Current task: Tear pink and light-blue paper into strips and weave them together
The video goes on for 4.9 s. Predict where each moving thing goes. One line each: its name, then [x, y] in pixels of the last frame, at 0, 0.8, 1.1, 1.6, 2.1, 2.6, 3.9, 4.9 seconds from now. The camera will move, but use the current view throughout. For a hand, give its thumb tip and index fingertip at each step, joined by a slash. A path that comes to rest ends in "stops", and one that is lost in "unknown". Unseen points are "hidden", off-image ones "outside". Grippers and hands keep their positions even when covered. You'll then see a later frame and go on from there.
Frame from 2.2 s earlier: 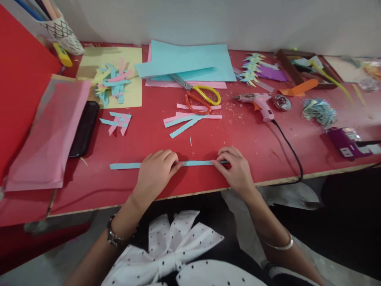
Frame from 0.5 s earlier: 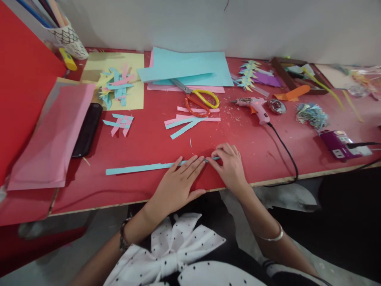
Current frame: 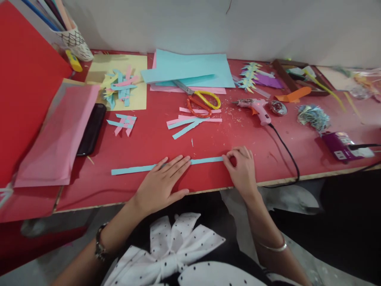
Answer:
long light-blue paper strip: [171, 165] [175, 160] [173, 161] [170, 161] [175, 165] [173, 156] [172, 165] [174, 158]
left hand: [189, 190]/[191, 163] [172, 187]/[177, 160] [144, 196]/[150, 165] [148, 171]/[147, 158] [169, 161]/[168, 166] [169, 158]/[164, 170] [156, 166]/[150, 184] [133, 161]/[136, 169]
right hand: [225, 155]/[227, 161] [190, 185]/[194, 156] [206, 178]/[211, 152] [187, 167]/[180, 160] [177, 160]/[172, 156] [176, 155]/[177, 159] [189, 159]/[183, 146] [202, 151]/[208, 157]

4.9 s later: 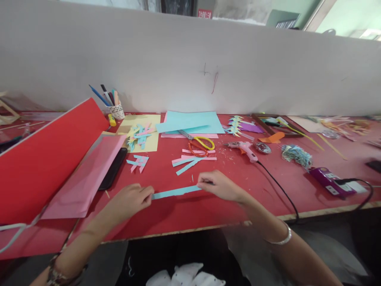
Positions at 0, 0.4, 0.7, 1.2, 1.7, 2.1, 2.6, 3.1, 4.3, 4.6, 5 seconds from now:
long light-blue paper strip: [177, 191] [183, 189] [186, 187] [173, 178] [174, 177] [174, 177] [172, 175] [173, 174] [178, 180] [178, 179] [205, 183]
scissors with yellow and red handles: [196, 141] [196, 141] [196, 141] [196, 141] [193, 139] [208, 129] [188, 126] [190, 129] stops
left hand: [143, 194]/[144, 202] [177, 188]/[175, 186] [185, 186]/[179, 201] [171, 180]/[166, 190] [173, 177]/[171, 183] [173, 178]/[169, 184] [171, 177]/[168, 182] [171, 175]/[168, 183] [176, 182]/[172, 192] [161, 177]/[161, 186] [143, 176]/[146, 180]
right hand: [199, 184]/[205, 190] [194, 186]/[193, 191] [195, 185]/[194, 189] [220, 155]/[220, 158] [196, 147]/[199, 144] [210, 137]/[211, 135] [189, 133]/[194, 130] [170, 155]/[169, 154] [181, 182]/[181, 185] [189, 175]/[195, 183] [206, 183]/[212, 191]

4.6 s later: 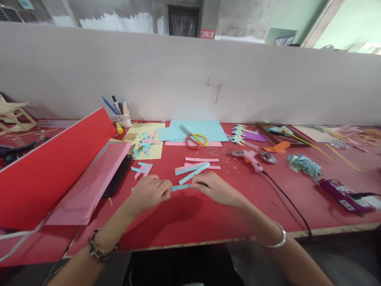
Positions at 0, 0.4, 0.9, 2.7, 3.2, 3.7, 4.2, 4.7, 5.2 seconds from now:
long light-blue paper strip: [181, 188] [208, 192] [186, 208] [208, 179] [179, 188] [192, 207] [189, 209] [185, 216] [185, 218]
left hand: [164, 185]/[164, 194] [147, 183]/[149, 188] [186, 207]/[176, 226] [131, 180]/[128, 190] [167, 152]/[170, 157] [198, 175]/[191, 192] [196, 171]/[196, 188] [186, 162]/[186, 172] [188, 165]/[186, 174]
right hand: [192, 184]/[198, 193] [209, 193]/[216, 202] [193, 208]/[194, 214] [209, 180]/[214, 187] [177, 186]/[184, 195] [184, 166]/[188, 170] [189, 162]/[192, 171] [186, 165]/[191, 171] [186, 165]/[189, 175]

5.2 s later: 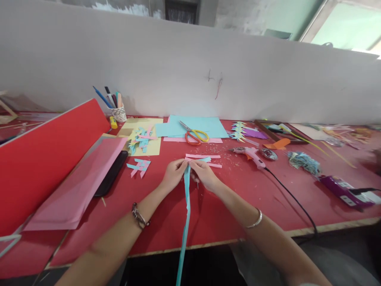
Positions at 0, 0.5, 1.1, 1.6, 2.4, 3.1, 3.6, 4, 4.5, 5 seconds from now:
long light-blue paper strip: [188, 218] [186, 214] [186, 211] [186, 210] [189, 210] [187, 209] [188, 205] [190, 200] [189, 197] [188, 193]
left hand: [189, 161]/[187, 171] [191, 162]/[189, 172] [188, 161]/[186, 173] [192, 163]/[194, 176] [191, 163]/[189, 175] [189, 162]/[188, 175] [191, 164]/[188, 176] [190, 162]/[188, 175] [189, 163]/[186, 175] [191, 165]/[190, 178]

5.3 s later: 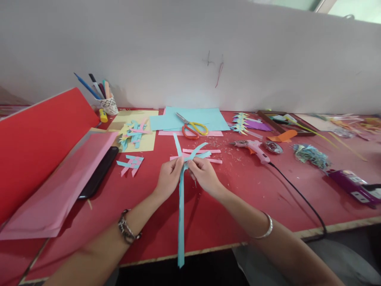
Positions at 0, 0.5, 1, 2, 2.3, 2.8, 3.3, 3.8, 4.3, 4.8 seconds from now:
long light-blue paper strip: [182, 189] [184, 186] [185, 184] [186, 180] [184, 179] [185, 176] [186, 173] [183, 172] [187, 170] [187, 167]
left hand: [185, 158]/[181, 173] [188, 161]/[186, 175] [190, 161]/[190, 177] [188, 161]/[186, 175] [186, 160]/[184, 174] [188, 161]/[188, 177] [189, 161]/[187, 178] [186, 156]/[181, 175] [188, 161]/[186, 179] [188, 160]/[183, 177]

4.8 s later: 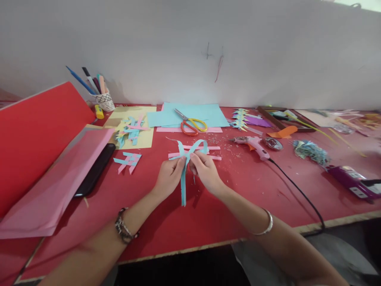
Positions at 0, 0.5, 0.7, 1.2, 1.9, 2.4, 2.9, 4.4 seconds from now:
long light-blue paper strip: [186, 164] [184, 164] [187, 162] [185, 162] [186, 161] [185, 159] [186, 157] [187, 154]

